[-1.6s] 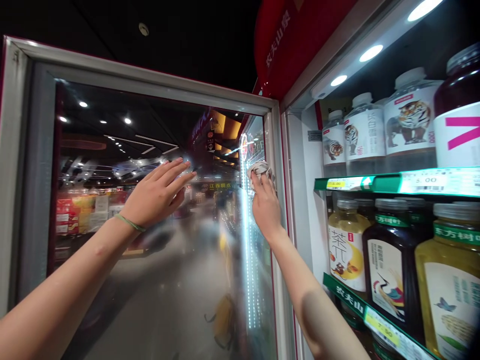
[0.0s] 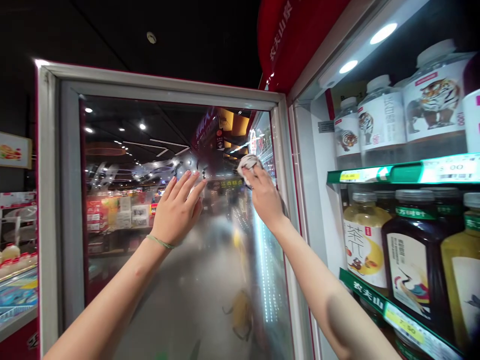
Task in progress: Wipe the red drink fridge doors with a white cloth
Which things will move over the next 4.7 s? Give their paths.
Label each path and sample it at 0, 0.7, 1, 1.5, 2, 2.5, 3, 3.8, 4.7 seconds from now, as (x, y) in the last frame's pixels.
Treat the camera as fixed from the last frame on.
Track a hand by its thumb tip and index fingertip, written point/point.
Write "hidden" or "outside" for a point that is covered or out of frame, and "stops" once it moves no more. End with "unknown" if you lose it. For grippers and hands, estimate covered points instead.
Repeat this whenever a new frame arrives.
white cloth: (250, 167) (249, 162) (238, 159) (241, 148) (224, 156) (228, 140) (202, 147) (200, 148) (166, 155)
glass fridge door with red and gray frame: (179, 228) (178, 228) (189, 233) (193, 227) (194, 226) (193, 224) (193, 225) (196, 225) (203, 223)
left hand: (198, 201)/(209, 181) (198, 201)/(210, 181) (198, 202)/(210, 182) (197, 201)/(208, 183) (198, 201)/(207, 184) (198, 201)/(207, 184) (199, 200)/(208, 184) (192, 199)/(201, 186) (168, 213)/(176, 195)
right hand: (258, 183)/(242, 167) (255, 180)/(239, 163) (248, 178)/(231, 162) (248, 170)/(233, 154) (237, 171)/(218, 158) (234, 161)/(216, 146) (220, 163)/(197, 153) (215, 161)/(190, 152) (186, 165)/(159, 165)

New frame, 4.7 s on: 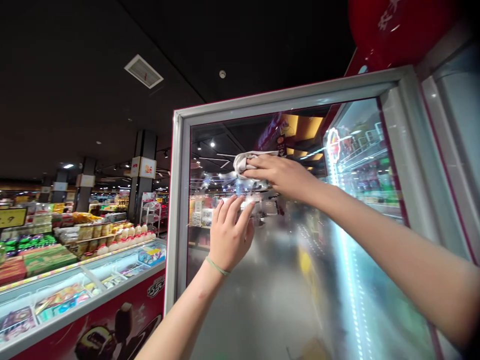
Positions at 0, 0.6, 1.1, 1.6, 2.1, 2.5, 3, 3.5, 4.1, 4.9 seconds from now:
white cloth: (246, 163) (233, 166) (220, 166) (208, 162) (196, 162) (196, 166) (215, 167) (271, 154) (291, 155) (322, 159)
glass fridge door with red and gray frame: (285, 236) (286, 231) (287, 226) (286, 223) (284, 220) (283, 220) (289, 223) (285, 234) (278, 235) (270, 236)
left hand: (247, 219)/(255, 202) (229, 225)/(237, 208) (229, 225)/(237, 209) (229, 226)/(236, 209) (228, 227)/(236, 209) (227, 227)/(236, 210) (226, 226)/(236, 210) (227, 226)/(237, 210) stops
right hand: (264, 172)/(240, 172) (252, 172)/(230, 175) (239, 173)/(221, 175) (221, 170)/(205, 172) (207, 169)/(194, 173) (205, 174)/(193, 182) (232, 175)/(216, 180) (284, 172)/(257, 167) (304, 174)/(275, 164) (337, 179)/(307, 169)

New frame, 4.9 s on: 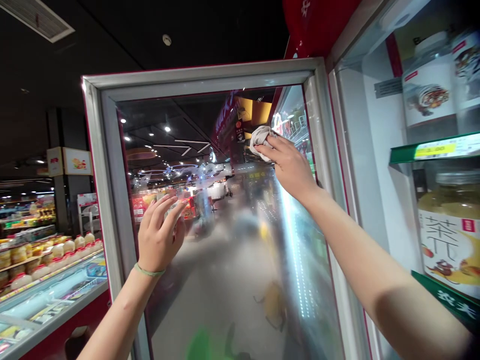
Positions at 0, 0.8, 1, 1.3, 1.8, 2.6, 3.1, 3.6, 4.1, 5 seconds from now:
white cloth: (261, 141) (288, 152) (281, 159) (270, 161) (260, 161) (254, 152) (239, 150) (222, 151) (209, 152) (245, 157)
left hand: (178, 220)/(188, 202) (181, 221)/(188, 203) (182, 220)/(189, 202) (182, 221)/(189, 204) (182, 222)/(189, 205) (193, 214)/(200, 196) (211, 203)/(221, 187) (211, 205)/(220, 187) (210, 206)/(219, 188) (208, 207)/(216, 193)
right hand: (273, 159)/(250, 151) (296, 171)/(272, 160) (295, 172)/(272, 163) (284, 176)/(260, 168) (277, 172)/(253, 165) (266, 170)/(242, 160) (247, 167)/(226, 159) (229, 168)/(210, 162) (222, 167)/(202, 163) (255, 166)/(237, 160)

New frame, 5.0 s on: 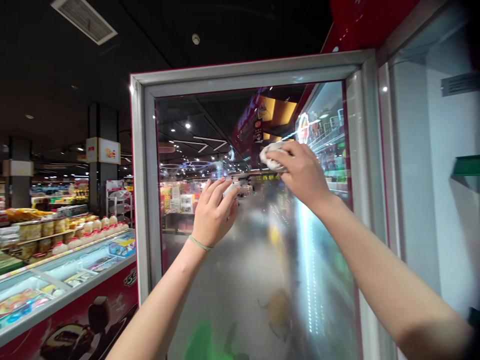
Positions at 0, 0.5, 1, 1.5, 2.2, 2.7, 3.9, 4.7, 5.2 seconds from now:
white cloth: (273, 155) (334, 185) (336, 196) (351, 202) (360, 189) (357, 193) (362, 195) (325, 199) (309, 201)
glass fridge door with red and gray frame: (252, 218) (237, 212) (229, 206) stops
left hand: (231, 202)/(240, 189) (233, 205)/(243, 188) (262, 226)/(270, 201) stops
right hand: (284, 166)/(264, 158) (336, 193)/(325, 176) (341, 208)/(332, 186) (354, 210)/(343, 192) (371, 205)/(341, 187) (375, 206)/(340, 188) (362, 215)/(348, 190) (335, 220)/(319, 193) (326, 216)/(306, 191)

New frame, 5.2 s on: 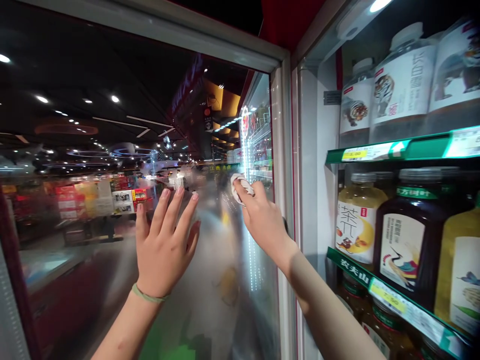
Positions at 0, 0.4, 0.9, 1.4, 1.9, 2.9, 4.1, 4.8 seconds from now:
white cloth: (241, 188) (247, 175) (223, 179) (230, 177) (230, 180) (221, 187) (235, 182) (218, 190)
glass fridge door with red and gray frame: (151, 200) (151, 199) (153, 198) (155, 202) (157, 203) (158, 201) (161, 205) (166, 211)
left hand: (197, 222)/(199, 196) (197, 223)/(199, 196) (197, 223)/(199, 196) (197, 223)/(200, 197) (197, 223)/(198, 197) (197, 223)/(198, 197) (196, 223)/(195, 195) (178, 224)/(184, 195)
right hand: (254, 201)/(239, 179) (254, 195)/(241, 170) (237, 192)/(219, 171) (235, 191)/(219, 167) (241, 198)/(225, 175) (235, 202)/(220, 179) (236, 198)/(224, 175) (227, 204)/(211, 182)

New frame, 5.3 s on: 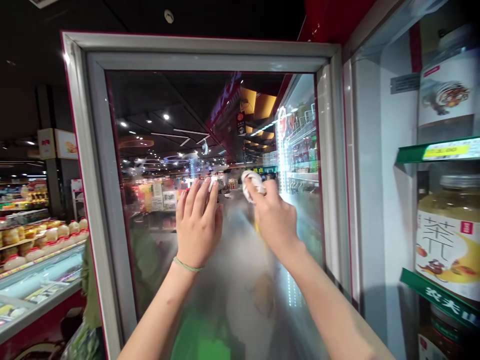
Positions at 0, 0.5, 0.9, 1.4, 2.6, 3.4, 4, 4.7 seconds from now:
white cloth: (252, 185) (238, 186) (228, 177) (245, 184) (216, 167) (194, 171) (178, 177) (169, 171)
glass fridge door with red and gray frame: (219, 210) (219, 210) (220, 211) (223, 213) (208, 203) (199, 204) (207, 208) (210, 211)
left hand: (217, 207)/(220, 182) (213, 200)/(217, 177) (208, 200)/(210, 175) (207, 202)/(208, 177) (189, 200)/(187, 176) (173, 193)/(163, 165) (167, 197)/(155, 172) (164, 224)/(158, 202)
right hand: (262, 204)/(245, 182) (253, 196)/(236, 175) (242, 189)/(225, 170) (251, 196)/(233, 176) (226, 188)/(211, 167) (204, 179)/(190, 160) (189, 182)/(173, 166) (174, 177)/(161, 166)

